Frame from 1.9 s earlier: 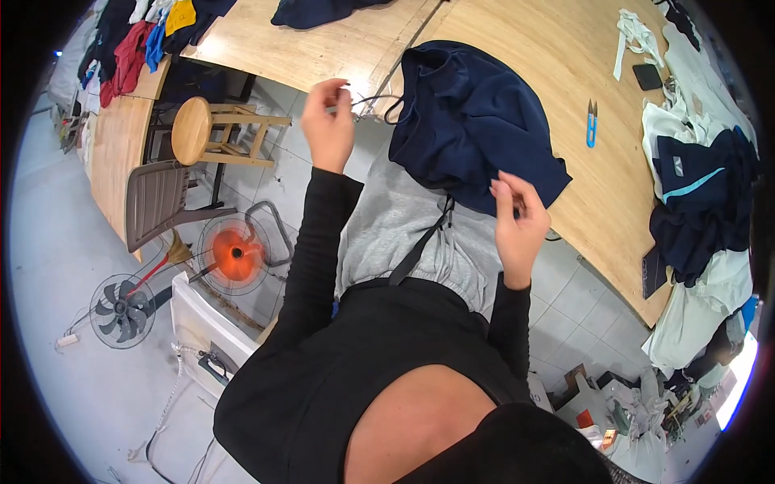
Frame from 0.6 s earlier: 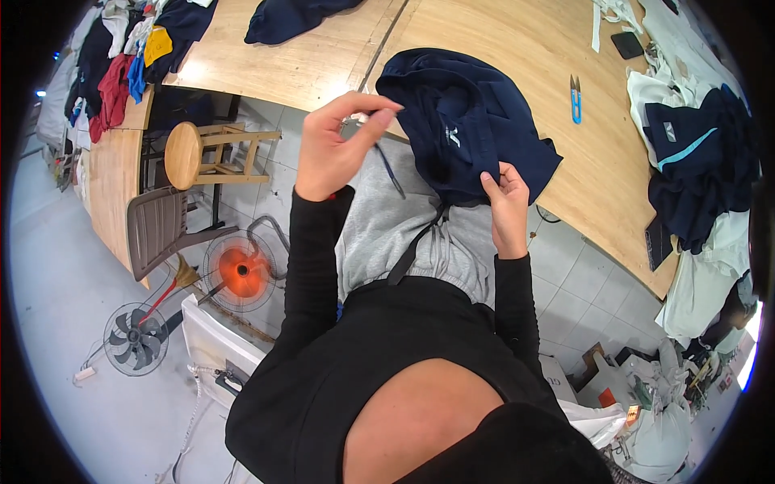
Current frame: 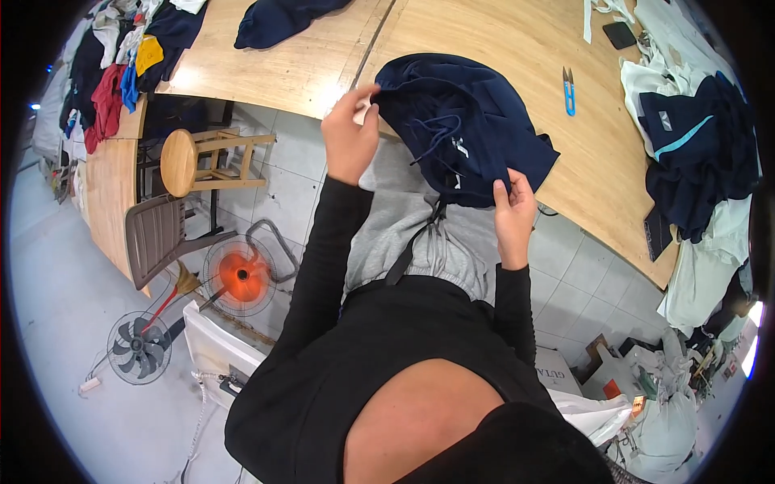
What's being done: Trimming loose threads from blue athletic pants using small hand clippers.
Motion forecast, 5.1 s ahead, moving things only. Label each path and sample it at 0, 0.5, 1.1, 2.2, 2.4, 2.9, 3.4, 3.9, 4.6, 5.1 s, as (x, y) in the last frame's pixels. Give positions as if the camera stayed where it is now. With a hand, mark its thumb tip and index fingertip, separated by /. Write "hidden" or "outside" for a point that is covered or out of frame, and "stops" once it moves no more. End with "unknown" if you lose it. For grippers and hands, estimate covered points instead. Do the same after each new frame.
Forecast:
navy athletic shorts with light-blue trim: (466, 127) (467, 137) (516, 90) (474, 85) (467, 99) (468, 106) (477, 98) (477, 98) (473, 103) (467, 98)
left hand: (382, 109)/(384, 89) (372, 116)/(385, 104) (379, 36)/(405, 4) (373, 135)/(370, 127) (357, 144)/(352, 145) (441, 190)/(437, 190) (458, 188)/(470, 172) (444, 151)/(442, 117) (401, 144)/(399, 125) (394, 144)/(395, 123)
right hand: (496, 180)/(498, 170) (538, 189)/(549, 171) (629, 144)/(629, 103) (525, 203)/(545, 201) (514, 198)/(536, 199) (506, 197)/(528, 195) (532, 177)/(531, 133) (523, 195)/(524, 150) (507, 185)/(523, 144) (520, 185)/(545, 147)

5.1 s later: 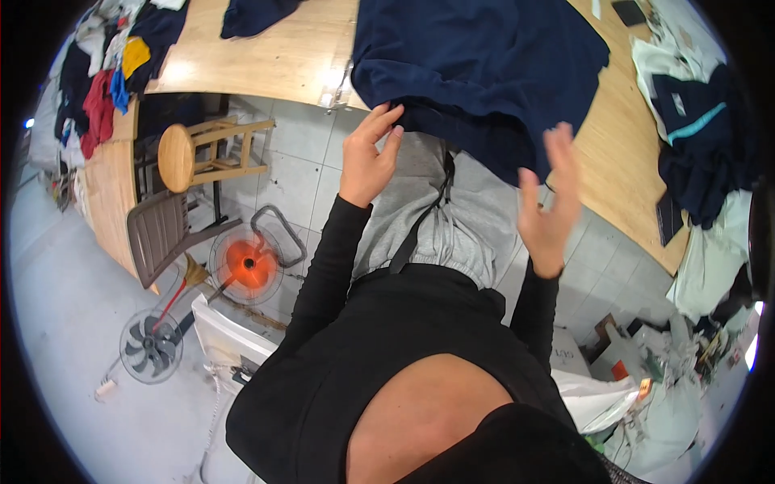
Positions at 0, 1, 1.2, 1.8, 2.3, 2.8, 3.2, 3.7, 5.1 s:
navy athletic shorts with light-blue trim: (478, 79) (481, 78) (479, 73) (480, 74) (480, 73) (484, 75) (477, 71) (487, 70) (479, 112)
left hand: (401, 128)/(401, 105) (401, 128)/(403, 106) (403, 130)/(403, 109) (403, 129)/(403, 108) (404, 129)/(403, 107) (405, 129)/(404, 108) (389, 121)/(386, 111) (391, 94)/(390, 84) (306, 84)/(314, 103)

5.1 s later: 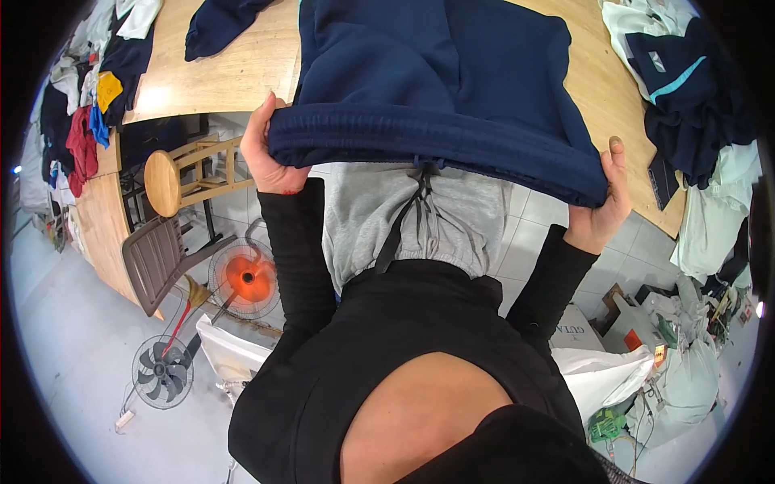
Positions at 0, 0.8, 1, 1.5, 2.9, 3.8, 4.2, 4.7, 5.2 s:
navy athletic shorts with light-blue trim: (436, 94) (448, 97) (449, 97) (449, 96) (465, 91) (475, 111) (471, 119) (464, 118) (473, 114)
left hand: (261, 97)/(271, 115) (262, 97)/(272, 114) (262, 96)/(273, 114) (261, 98)/(273, 113) (376, 89)/(363, 66) (449, 184)/(452, 175) (440, 191)/(453, 183) (413, 181)/(426, 162) (407, 182)/(417, 154)
right hand: (610, 155)/(616, 141) (597, 163)/(607, 146) (595, 166)/(606, 150) (588, 159)/(599, 145) (560, 147)/(562, 123) (546, 201)/(572, 215) (537, 213)/(570, 221) (529, 232)/(566, 223) (543, 216)/(567, 220)

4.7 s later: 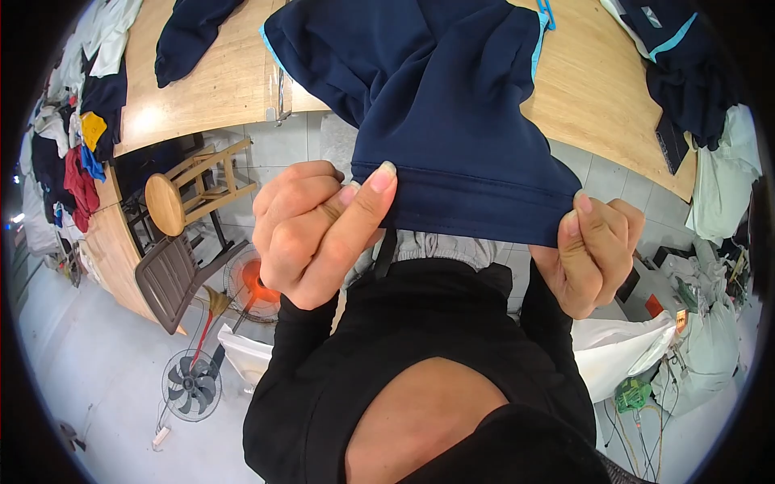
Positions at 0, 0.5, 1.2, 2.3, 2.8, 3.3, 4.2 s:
navy athletic shorts with light-blue trim: (436, 109) (446, 103) (423, 86) (421, 86) (423, 85) (424, 88) (394, 51)
left hand: (387, 188)/(389, 174) (383, 188)/(379, 165) (459, 210)/(477, 203) (455, 209)/(471, 219) (453, 212)/(467, 224) (455, 210)/(459, 212) (391, 139)/(403, 137)
right hand: (529, 226)/(569, 217) (543, 209)/(569, 215) (486, 215)/(505, 221) (486, 201)/(519, 219) (493, 201)/(515, 214) (501, 194)/(530, 192) (574, 62)/(580, 51)

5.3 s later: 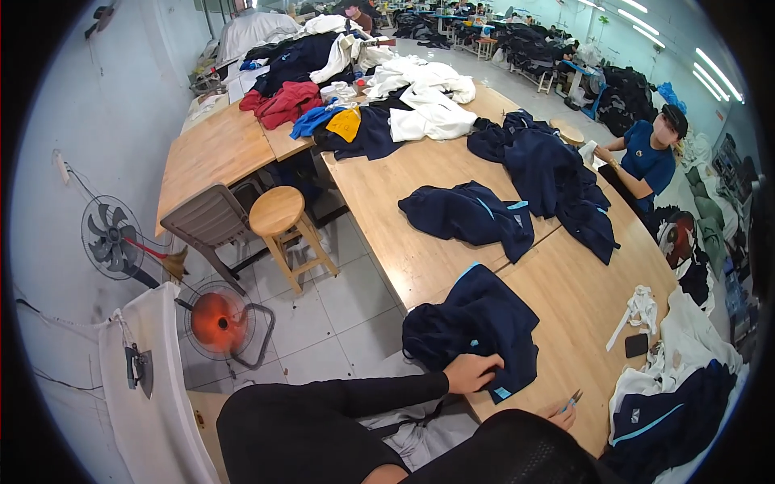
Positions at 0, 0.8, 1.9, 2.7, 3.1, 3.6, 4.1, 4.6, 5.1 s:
navy athletic shorts with light-blue trim: (475, 329) (475, 328) (500, 349) (503, 349) (504, 350) (505, 350) (504, 349) (509, 345) (485, 333)
small blue thread clippers: (570, 402) (566, 401) (513, 429) (503, 418) (503, 420) (502, 419) (501, 418) (509, 420) (492, 408)
left hand: (492, 370)/(497, 362) (489, 383)/(498, 372) (481, 396)/(512, 355) unknown
right hand: (561, 406)/(575, 402) (564, 406)/(567, 410) (494, 425)/(516, 419) (486, 415)/(507, 417) (486, 415)/(505, 419) (484, 414)/(505, 416) (486, 413)/(504, 417) (487, 410)/(509, 415) (501, 394)/(505, 390)

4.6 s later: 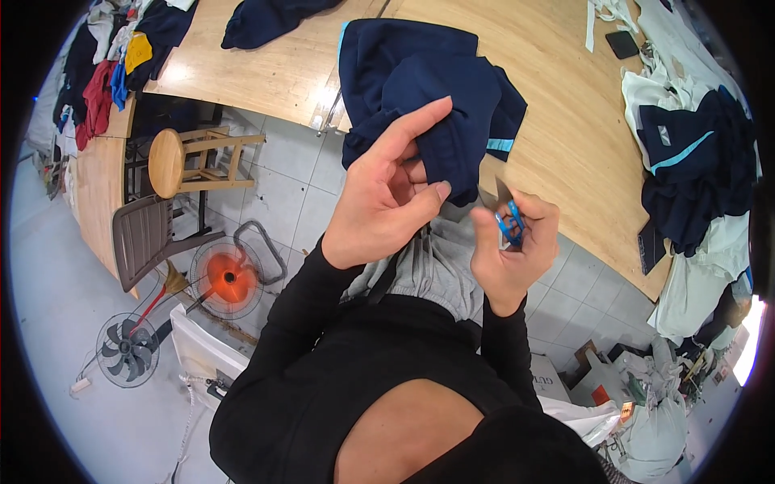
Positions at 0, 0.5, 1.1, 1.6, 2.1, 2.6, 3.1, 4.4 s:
navy athletic shorts with light-blue trim: (432, 94) (393, 95) (387, 93) (384, 90) (405, 77) (433, 96) (426, 99) (437, 122)
small blue thread clippers: (507, 217) (474, 200) (489, 197) (501, 200) (532, 192) (486, 206) (492, 202) (573, 162)
left hand: (440, 194)/(441, 104) (456, 186)/(456, 109) (452, 164)/(457, 100) (459, 163)/(461, 101) (444, 153)/(432, 89) (450, 176)/(438, 108) (452, 183)/(449, 111) (407, 147)/(395, 104)
right hand: (469, 204)/(505, 197) (477, 165)/(477, 159) (470, 157)/(474, 151) (484, 159)/(486, 158) (523, 172)/(518, 162) (459, 198)/(486, 192) (474, 193)/(496, 195) (522, 186)/(510, 173)

